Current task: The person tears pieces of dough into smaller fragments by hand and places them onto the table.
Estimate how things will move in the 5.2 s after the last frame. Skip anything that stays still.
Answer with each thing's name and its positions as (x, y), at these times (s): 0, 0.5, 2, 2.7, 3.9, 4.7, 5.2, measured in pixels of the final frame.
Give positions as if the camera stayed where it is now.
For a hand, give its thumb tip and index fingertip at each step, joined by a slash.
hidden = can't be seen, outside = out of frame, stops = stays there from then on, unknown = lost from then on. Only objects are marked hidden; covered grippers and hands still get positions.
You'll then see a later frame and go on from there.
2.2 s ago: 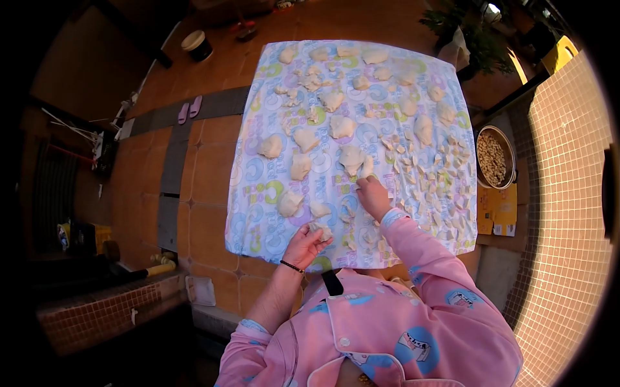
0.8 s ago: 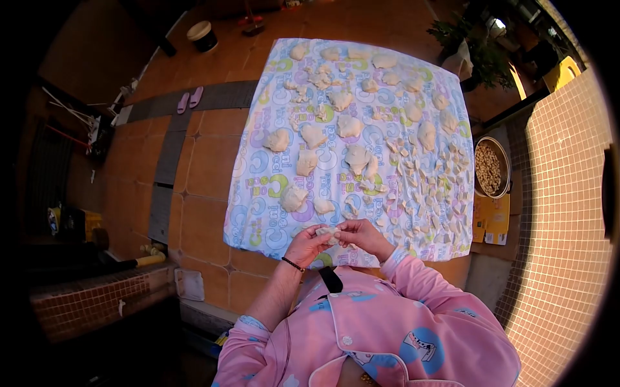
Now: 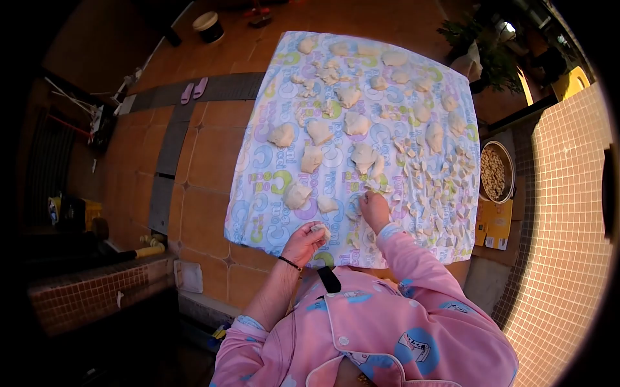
small white dough piece: (322, 231) (323, 231) (334, 236) (344, 245) hidden hidden hidden
left hand: (320, 230)/(321, 224) (318, 229)/(319, 222) (331, 236)/(331, 230) (339, 246)/(343, 242) (345, 254)/(345, 244) (323, 209)/(330, 198) (328, 218)/(326, 205)
right hand: (361, 199)/(366, 198) (361, 200)/(369, 196) (355, 232)/(358, 223) (349, 244)/(347, 246) (365, 237)/(366, 231) (367, 240)/(368, 231) (365, 235)/(366, 225)

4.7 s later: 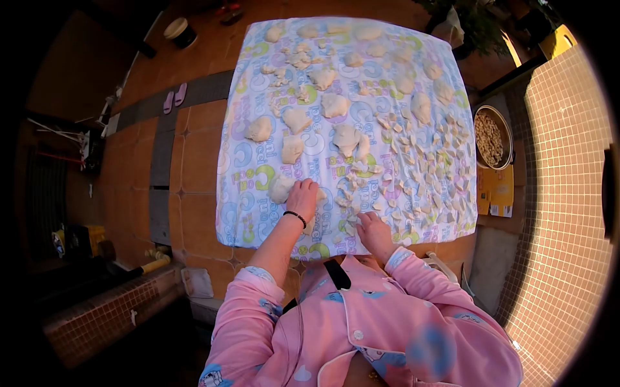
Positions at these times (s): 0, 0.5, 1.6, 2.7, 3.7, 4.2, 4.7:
wedge-shaped dough piece: (319, 194) (314, 201) (272, 216) (280, 220) (276, 212) (279, 221) (275, 211)
left hand: (310, 199)/(316, 187) (316, 208)/(311, 196) (272, 216)/(277, 207) (277, 220)/(288, 213) (274, 210)/(283, 202) (278, 223)/(284, 218) (273, 213)/(278, 206)
right hand: (360, 226)/(360, 217) (356, 222)/(356, 211) (331, 180)/(335, 175) (290, 221)/(288, 222) (327, 192)/(334, 187) (286, 221)/(285, 223) (318, 181)/(322, 176)

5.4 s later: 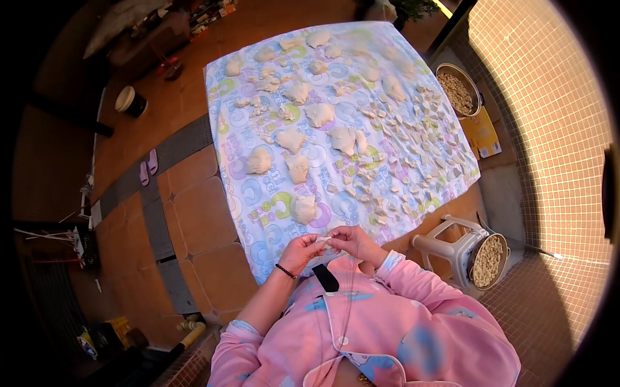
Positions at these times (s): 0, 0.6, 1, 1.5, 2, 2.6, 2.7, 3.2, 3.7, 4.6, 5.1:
wedge-shaped dough piece: (324, 240) (337, 213) (347, 209) (347, 209) (347, 209) hidden hidden hidden hidden hidden hidden
rough white dough lump: (335, 233) (335, 233) (335, 233) (337, 232) (337, 231) (311, 240) (314, 241) (328, 243) (310, 240) (307, 247) (312, 243)
left hand: (321, 242)/(324, 238) (342, 217)/(340, 211) (342, 216)/(340, 207) (340, 242)/(338, 220) (340, 239)/(335, 222) (318, 240)/(314, 232) (321, 241)/(319, 233) (336, 240)/(335, 232) (313, 243)/(312, 234) (308, 242)/(312, 233) (316, 246)/(315, 236)
right hand: (330, 241)/(327, 238) (361, 211)/(364, 204) (366, 210)/(366, 203) (355, 243)/(355, 238) (350, 241)/(352, 225) (347, 241)/(350, 229) (342, 240)/(341, 234) (348, 233)/(345, 236) (344, 221)/(346, 215) (360, 230)/(360, 231) (353, 239)/(356, 234)

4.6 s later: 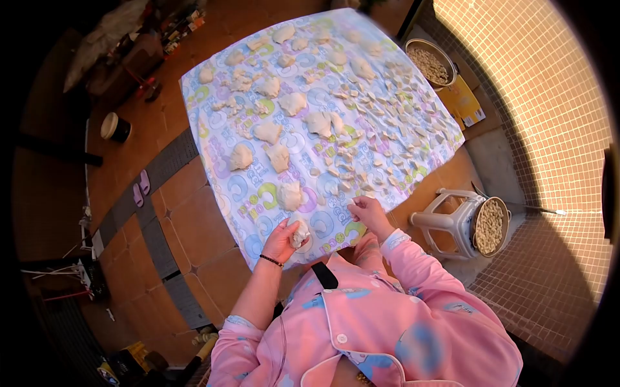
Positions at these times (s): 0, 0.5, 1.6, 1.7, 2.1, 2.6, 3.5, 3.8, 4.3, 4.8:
left hand: (297, 225)/(300, 217) (305, 229)/(303, 219) (287, 232)/(285, 225) (287, 232)/(286, 225) (292, 231)/(292, 223) (300, 236)/(299, 225) (297, 228)/(294, 221) (302, 232)/(301, 223) (299, 235)/(299, 227) (296, 234)/(297, 226)
right hand: (348, 206)/(348, 208) (343, 218)/(345, 212) (308, 216)/(312, 212) (308, 216)/(310, 210) (304, 225)/(305, 222) (308, 231)/(307, 232) (331, 230)/(333, 226) (310, 232)/(311, 228) (306, 235)/(305, 235) (306, 232)/(304, 233)

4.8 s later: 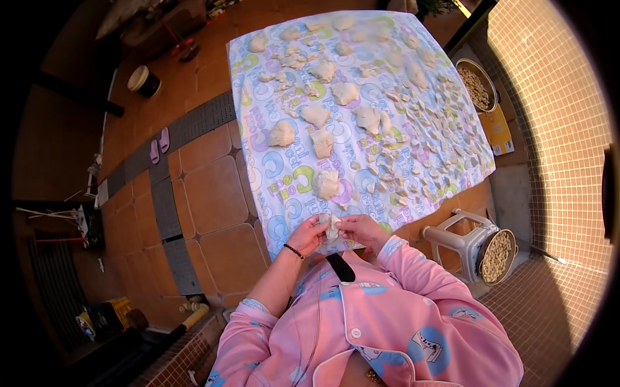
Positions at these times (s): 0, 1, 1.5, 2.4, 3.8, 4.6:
rough white dough lump: (330, 227) (313, 227) (320, 226) (310, 228) (299, 231) hidden
left hand: (327, 223)/(329, 216) (317, 226)/(313, 218) (318, 227)/(318, 218) (309, 230)/(308, 224) (298, 234)/(295, 227) (263, 197)/(257, 194)
right hand: (338, 224)/(335, 224) (333, 224)/(336, 218) (326, 229)/(327, 227) (318, 234)/(318, 223) (318, 239)/(316, 232) (324, 197)/(319, 177)

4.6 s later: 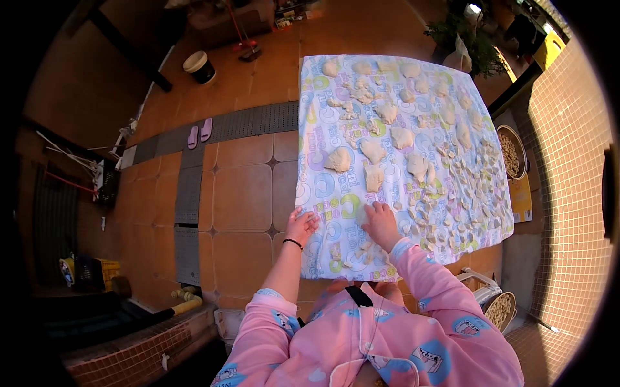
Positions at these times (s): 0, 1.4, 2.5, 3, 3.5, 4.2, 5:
large white dough chunk: (372, 212) (374, 205) (378, 214) (356, 197) (323, 146) (331, 150) (331, 155)
left hand: (308, 213)/(301, 208) (313, 176)/(313, 170) (311, 171)/(315, 174) (327, 170)/(337, 173) (328, 138)/(334, 148) (337, 142)/(342, 153) (338, 149)/(344, 156)
right hand: (366, 227)/(367, 207) (357, 217)/(368, 204) (363, 207)/(370, 200) (349, 187)/(364, 199) (330, 154)/(329, 155) (349, 175)/(348, 173) (340, 160)/(340, 160)

